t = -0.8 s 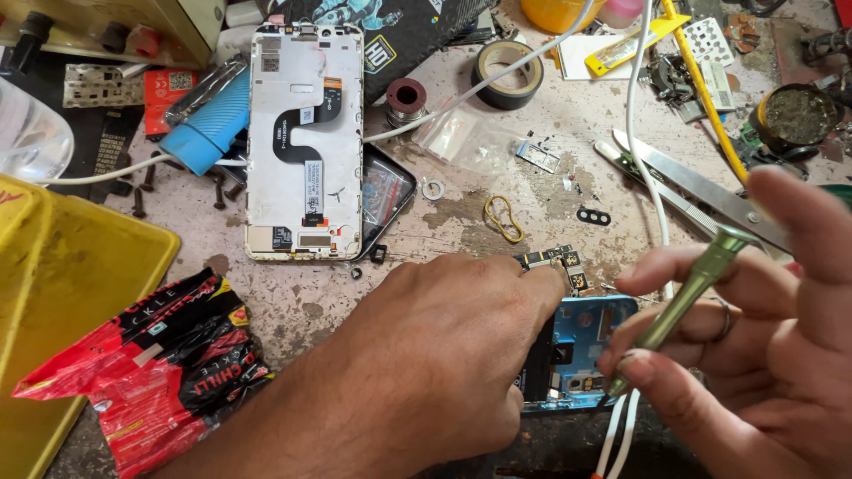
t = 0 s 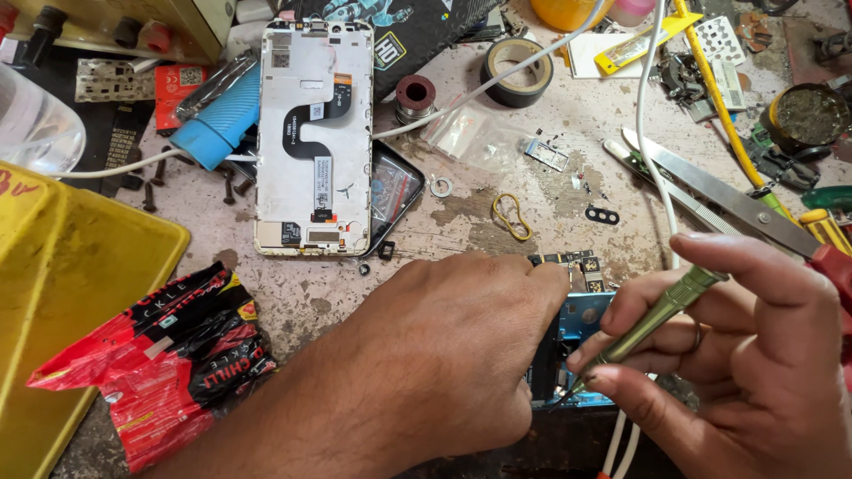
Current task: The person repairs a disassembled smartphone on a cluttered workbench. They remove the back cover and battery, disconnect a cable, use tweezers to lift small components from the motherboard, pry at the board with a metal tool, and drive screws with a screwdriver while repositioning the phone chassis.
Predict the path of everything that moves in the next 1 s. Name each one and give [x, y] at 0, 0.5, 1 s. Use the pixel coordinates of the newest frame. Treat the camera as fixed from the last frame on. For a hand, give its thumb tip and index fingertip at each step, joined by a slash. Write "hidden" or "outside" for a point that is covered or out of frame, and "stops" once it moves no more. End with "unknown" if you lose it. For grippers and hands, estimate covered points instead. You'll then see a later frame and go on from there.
left hand: [518, 376]/[519, 339] [506, 378]/[526, 336] [512, 369]/[536, 334]

